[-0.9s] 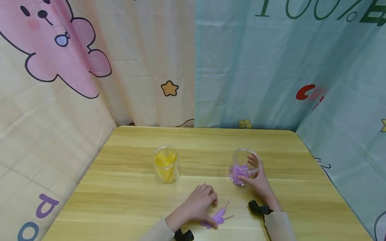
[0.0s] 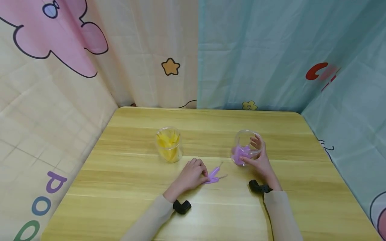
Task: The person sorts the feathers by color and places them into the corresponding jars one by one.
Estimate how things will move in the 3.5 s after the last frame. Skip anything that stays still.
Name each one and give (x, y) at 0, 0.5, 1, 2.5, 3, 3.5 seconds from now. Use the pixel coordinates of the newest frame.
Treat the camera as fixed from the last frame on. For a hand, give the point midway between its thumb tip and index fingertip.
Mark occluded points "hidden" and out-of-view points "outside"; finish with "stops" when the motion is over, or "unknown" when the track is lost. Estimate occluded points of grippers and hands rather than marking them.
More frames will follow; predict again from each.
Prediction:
purple feather: (213, 180) (213, 180) (213, 180) (218, 192) (228, 173) (240, 152)
left hand: (208, 179) (222, 167) (233, 140) (223, 202) (224, 196) (235, 158)

